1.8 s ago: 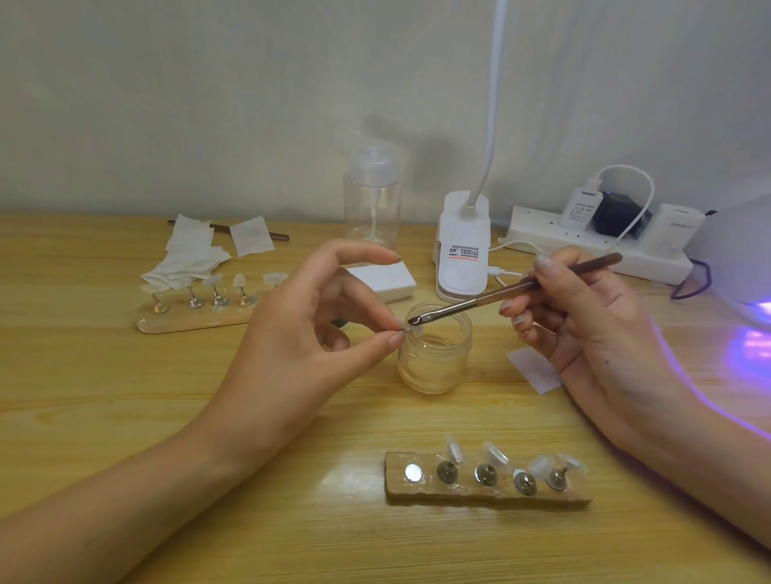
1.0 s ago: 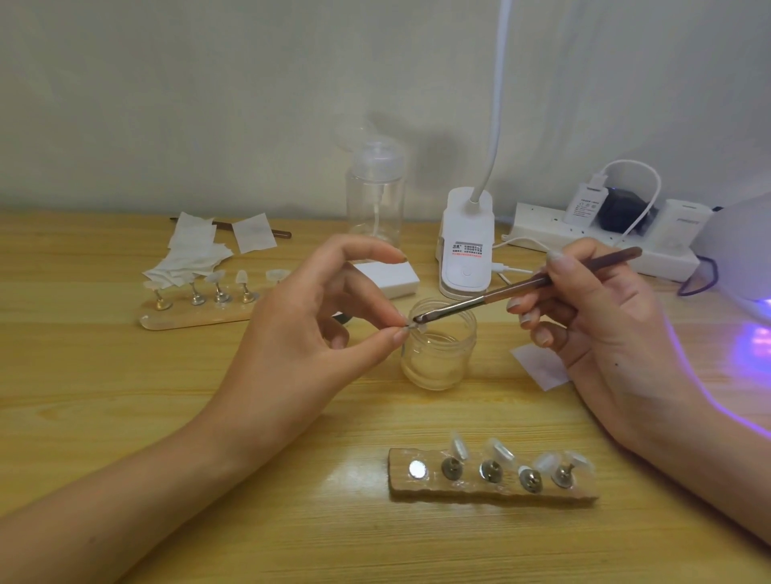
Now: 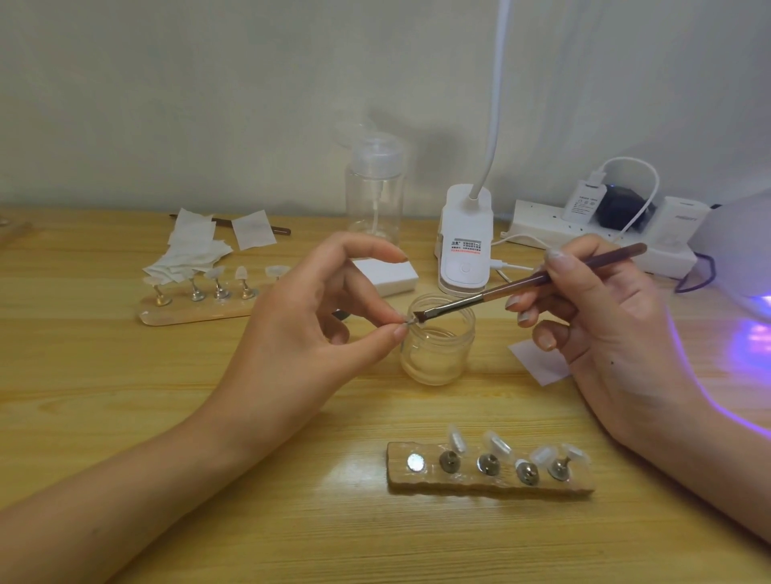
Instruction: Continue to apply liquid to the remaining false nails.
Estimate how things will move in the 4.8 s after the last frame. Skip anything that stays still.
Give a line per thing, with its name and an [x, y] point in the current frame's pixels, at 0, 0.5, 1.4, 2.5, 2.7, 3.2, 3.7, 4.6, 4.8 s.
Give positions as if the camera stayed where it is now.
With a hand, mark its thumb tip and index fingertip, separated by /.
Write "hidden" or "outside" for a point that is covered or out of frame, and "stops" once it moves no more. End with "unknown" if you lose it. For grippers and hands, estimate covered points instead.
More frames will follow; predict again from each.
left hand: [408, 321]/[404, 251] [413, 331]/[403, 256] [419, 343]/[409, 250] [426, 347]/[412, 253] [426, 347]/[412, 252] [422, 340]/[409, 251] [415, 327]/[409, 249] stops
right hand: [551, 248]/[559, 270] [555, 250]/[556, 271] [555, 245]/[561, 269] [555, 256]/[557, 273] [561, 249]/[568, 270] [558, 237]/[576, 267] [551, 247]/[562, 268] [554, 252]/[551, 268] [562, 240]/[568, 264]

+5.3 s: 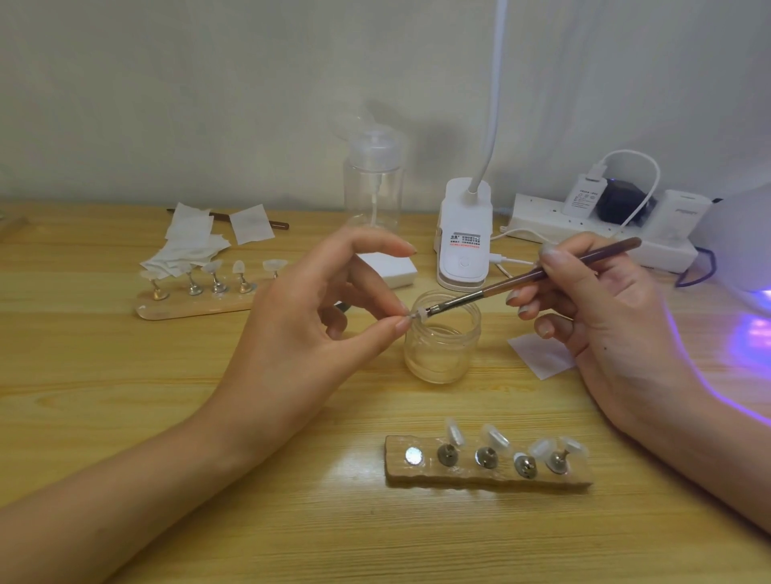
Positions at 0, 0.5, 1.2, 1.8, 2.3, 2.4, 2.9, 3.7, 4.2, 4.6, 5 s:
right hand: [551, 243]/[552, 259] [563, 237]/[570, 257] [557, 233]/[568, 255] [551, 246]/[549, 264] [556, 243]/[547, 259] [564, 239]/[559, 256] [551, 243]/[541, 258] [552, 244]/[546, 263] [552, 243]/[552, 261] [554, 245]/[547, 258] [563, 240]/[562, 255]

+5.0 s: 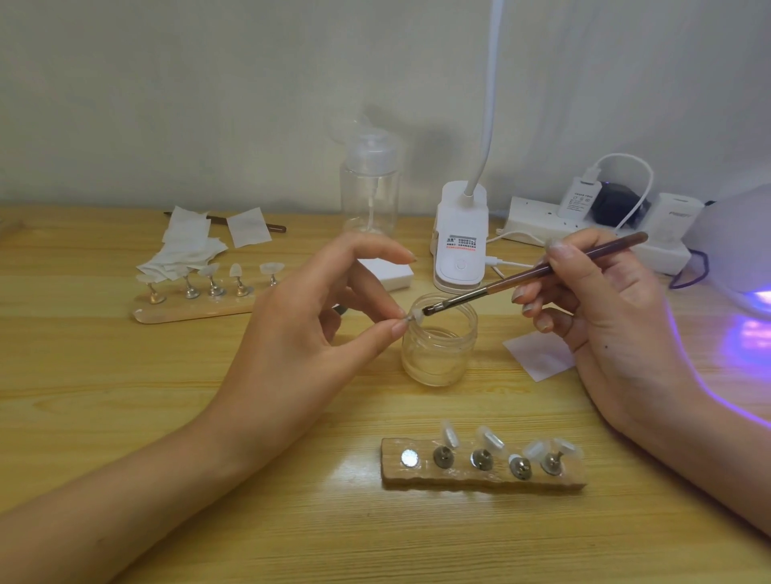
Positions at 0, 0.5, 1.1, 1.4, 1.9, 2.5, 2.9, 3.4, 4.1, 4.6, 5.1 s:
brown-handled nail brush: [535, 273] [597, 249] [609, 271] [543, 265] [521, 278] [522, 272] [531, 274] [538, 275] [543, 277] [555, 274] [554, 277]
false nail on metal stand: [413, 317] [412, 318] [412, 316] [411, 318] [413, 317] [411, 317] [411, 317] [413, 317] [413, 317] [337, 150] [424, 456]
left hand: [412, 316]/[411, 255] [415, 314]/[414, 252] [412, 313]/[413, 246] [412, 313]/[412, 249] [411, 315]/[410, 254] [412, 316]/[414, 254] [411, 320]/[411, 255] [413, 322]/[413, 259] [410, 320]/[412, 258] [366, 154]/[305, 60] [432, 455]/[448, 326]
right hand: [557, 244]/[556, 258] [616, 222]/[625, 231] [623, 246]/[631, 236] [566, 229]/[572, 257] [540, 243]/[553, 271] [549, 235]/[562, 267] [557, 235]/[564, 265] [556, 236]/[567, 267] [554, 237]/[569, 267] [568, 238]/[587, 264] [566, 241]/[584, 265]

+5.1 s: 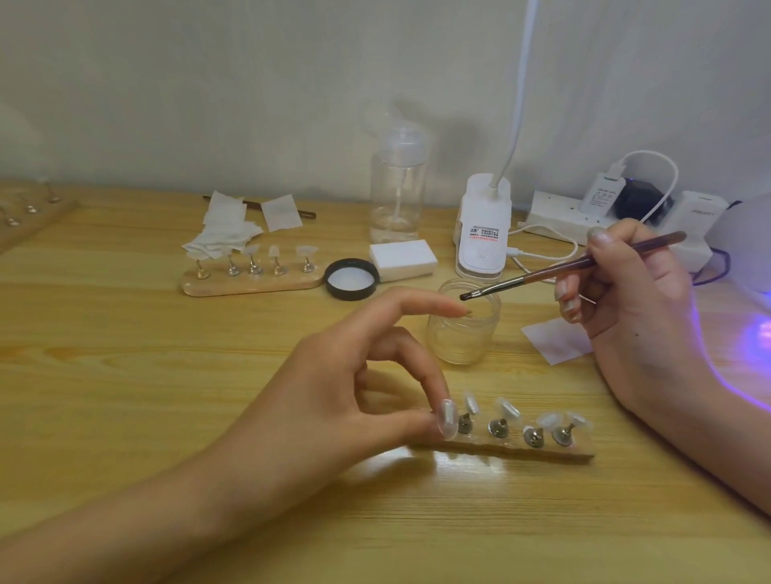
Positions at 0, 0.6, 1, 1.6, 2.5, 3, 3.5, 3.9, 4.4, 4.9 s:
brown-handled nail brush: [573, 266] [576, 267] [577, 265] [579, 261] [571, 261] [552, 262] [549, 263] [552, 260] [551, 263] [553, 269]
false nail on metal stand: [447, 419] [421, 407] [407, 404] [413, 405] stops
false nail on metal stand: [467, 417] [467, 417] [467, 417] [452, 406] [440, 250] [436, 294] [436, 294] [437, 293] [442, 294] [443, 296]
rectangular wooden nail stand base: [500, 436] [490, 436] [476, 427] [482, 427] stops
left hand: [454, 419]/[475, 304] [447, 444]/[458, 299] [443, 443]/[443, 311] [463, 412]/[471, 340] [456, 264]/[424, 156] [436, 292]/[421, 218] [433, 296]/[424, 225] [436, 292]/[432, 221] [437, 291]/[434, 220] [440, 292]/[439, 224]
right hand: [587, 233]/[603, 256] [592, 231]/[607, 254] [593, 230]/[610, 257] [597, 225]/[613, 254] [598, 228]/[594, 250] [580, 224]/[582, 259] [570, 224]/[581, 260] [575, 227]/[588, 258] stops

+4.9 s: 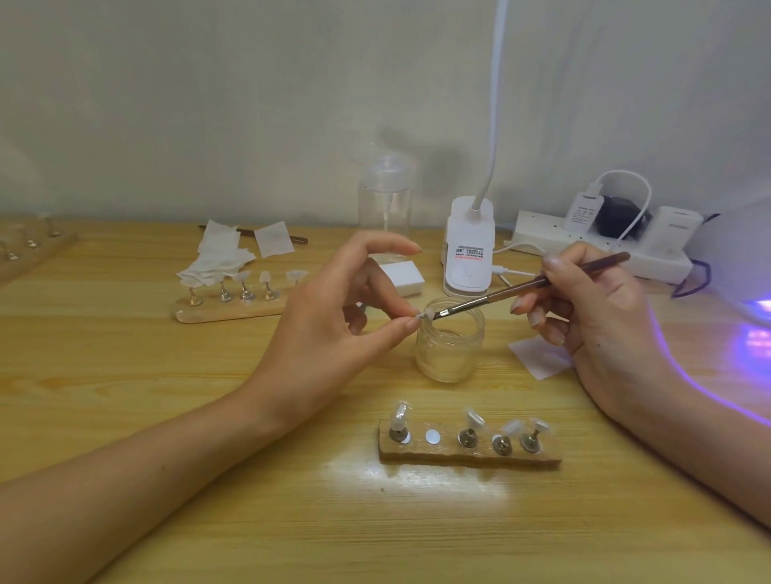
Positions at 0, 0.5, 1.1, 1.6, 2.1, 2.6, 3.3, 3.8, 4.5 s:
brown-handled nail brush: [531, 285] [529, 282] [534, 279] [529, 282] [512, 281] [502, 283] [613, 221] [639, 335] [686, 534]
false nail on metal stand: [425, 315] [424, 314] [423, 315] [422, 315] [423, 320] [393, 335] [397, 365] [396, 372] [396, 372]
rectangular wooden nail stand base: [470, 444] [470, 444] [470, 444] [470, 444] [470, 444] [470, 444] [470, 444] [470, 444] [467, 471]
left hand: [423, 312]/[419, 246] [420, 315]/[417, 249] [428, 321]/[415, 254] [430, 322]/[416, 255] [419, 333]/[412, 263] [404, 347]/[400, 274] [405, 379]/[420, 294] [381, 475]/[391, 364] [410, 501]/[394, 393]
right hand: [549, 246]/[559, 275] [550, 240]/[559, 274] [557, 239]/[567, 273] [556, 247]/[559, 276] [536, 241]/[540, 272] [534, 245]/[532, 277] [650, 194]/[628, 211] unknown

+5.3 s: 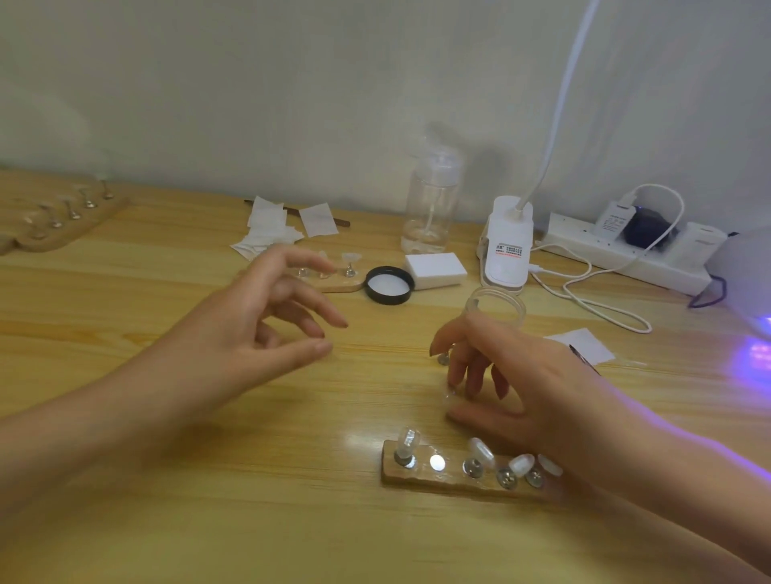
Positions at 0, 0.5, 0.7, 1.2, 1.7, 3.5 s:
left hand: [354, 342]/[346, 264] [421, 357]/[430, 295] [439, 358]/[438, 306] [458, 363]/[447, 311] [461, 367]/[442, 313] unknown
right hand: [442, 414]/[432, 356] [453, 403]/[425, 359] [476, 393]/[463, 346] [470, 367]/[461, 317] [443, 357]/[447, 321] unknown

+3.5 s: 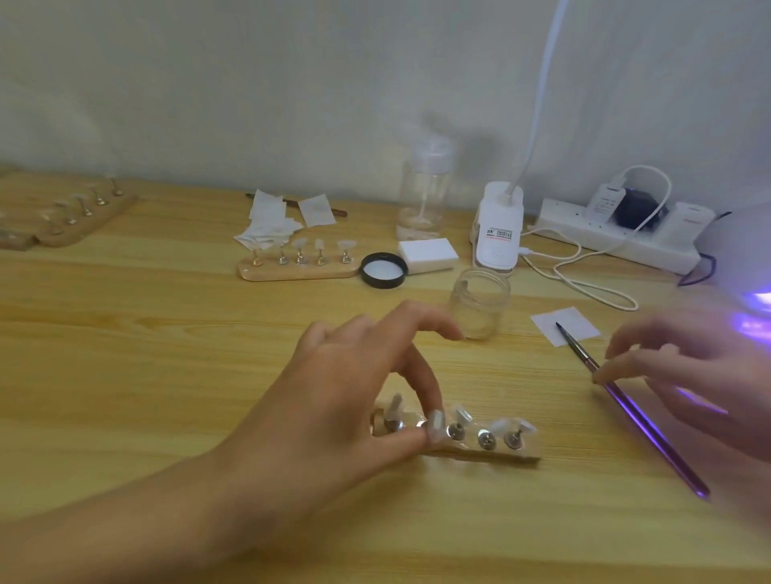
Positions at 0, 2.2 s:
false nail on metal stand: [459, 424] [495, 365]

